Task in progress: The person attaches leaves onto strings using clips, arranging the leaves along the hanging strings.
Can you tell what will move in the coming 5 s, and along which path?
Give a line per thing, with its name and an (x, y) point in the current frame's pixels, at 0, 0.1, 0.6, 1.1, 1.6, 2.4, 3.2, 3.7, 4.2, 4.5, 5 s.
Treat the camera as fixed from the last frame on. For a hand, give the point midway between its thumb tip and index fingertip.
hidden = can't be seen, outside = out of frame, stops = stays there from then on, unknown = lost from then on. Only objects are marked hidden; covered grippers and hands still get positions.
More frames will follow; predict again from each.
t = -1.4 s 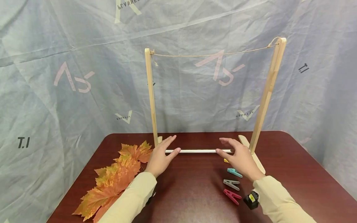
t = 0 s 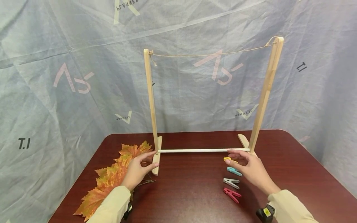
red clothespin: (233, 195) (233, 195) (233, 195) (233, 195) (233, 195) (233, 194) (233, 195) (233, 191) (230, 185) (229, 181) (228, 166)
orange maple leaf: (96, 201) (96, 201) (96, 201) (96, 201) (96, 201) (98, 200) (98, 201) (98, 202) (98, 202) (102, 202) (123, 199)
left hand: (165, 157) (164, 159) (159, 165) (158, 171) (157, 176) (155, 182) (155, 182) (153, 178) (153, 175) (154, 173) (158, 169)
right hand: (232, 156) (233, 157) (236, 165) (239, 174) (239, 186) (239, 197) (240, 198) (241, 194) (237, 188) (237, 182) (234, 165)

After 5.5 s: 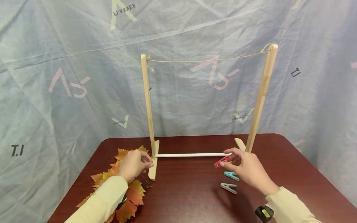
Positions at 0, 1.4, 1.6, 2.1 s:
red clothespin: (222, 162) (211, 123) (209, 114) (198, 98)
orange maple leaf: (128, 199) (160, 170) (162, 160) (169, 142)
left hand: (160, 164) (177, 131) (178, 123) (180, 107)
right hand: (228, 159) (218, 122) (215, 115) (207, 98)

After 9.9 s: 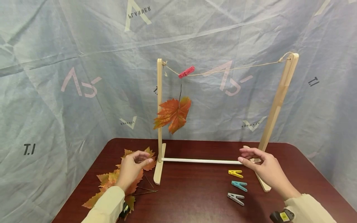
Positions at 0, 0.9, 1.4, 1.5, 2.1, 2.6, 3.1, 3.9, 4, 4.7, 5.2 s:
grey clothespin: (236, 198) (236, 198) (236, 198) (236, 198) (236, 198) (236, 198) (237, 195) (235, 184) (234, 182) (236, 172) (236, 164)
orange maple leaf: (102, 198) (102, 198) (102, 198) (102, 198) (105, 198) (105, 198) (105, 198) (104, 201) (105, 202) (136, 205) (149, 203)
left hand: (159, 157) (158, 179) (158, 186) (157, 188) (156, 193) (155, 193) (153, 189) (157, 184) (158, 183) (165, 176) (175, 170)
right hand: (245, 154) (248, 176) (246, 187) (246, 189) (242, 197) (242, 200) (243, 197) (242, 185) (242, 182) (242, 170) (242, 159)

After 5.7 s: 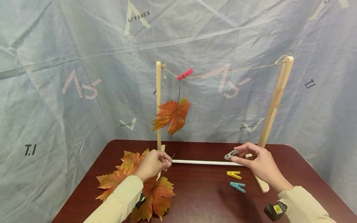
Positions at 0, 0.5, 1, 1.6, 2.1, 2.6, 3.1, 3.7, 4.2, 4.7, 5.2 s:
grey clothespin: (231, 154) (230, 146) (231, 136) (227, 120) (224, 106) (221, 91) (215, 74) (212, 72) (211, 70) (211, 73) (209, 75)
orange maple leaf: (156, 197) (168, 181) (177, 170) (185, 157) (191, 146) (195, 137) (201, 127) (206, 121) (207, 120) (206, 120) (205, 117)
left hand: (178, 163) (187, 151) (193, 139) (200, 126) (205, 113) (206, 103) (209, 93) (212, 87) stops
right hand: (239, 155) (239, 145) (241, 136) (239, 119) (234, 104) (231, 87) (225, 71) (221, 68) (220, 66) (219, 69) (218, 70)

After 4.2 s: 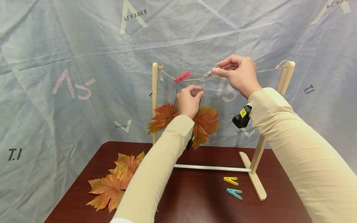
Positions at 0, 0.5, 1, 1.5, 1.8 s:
orange maple leaf: (204, 125) (204, 124) (203, 121) (200, 121) (196, 120)
left hand: (210, 90) (211, 89) (210, 91) (208, 93) (205, 98)
right hand: (219, 69) (218, 72) (217, 73) (220, 71) (225, 75)

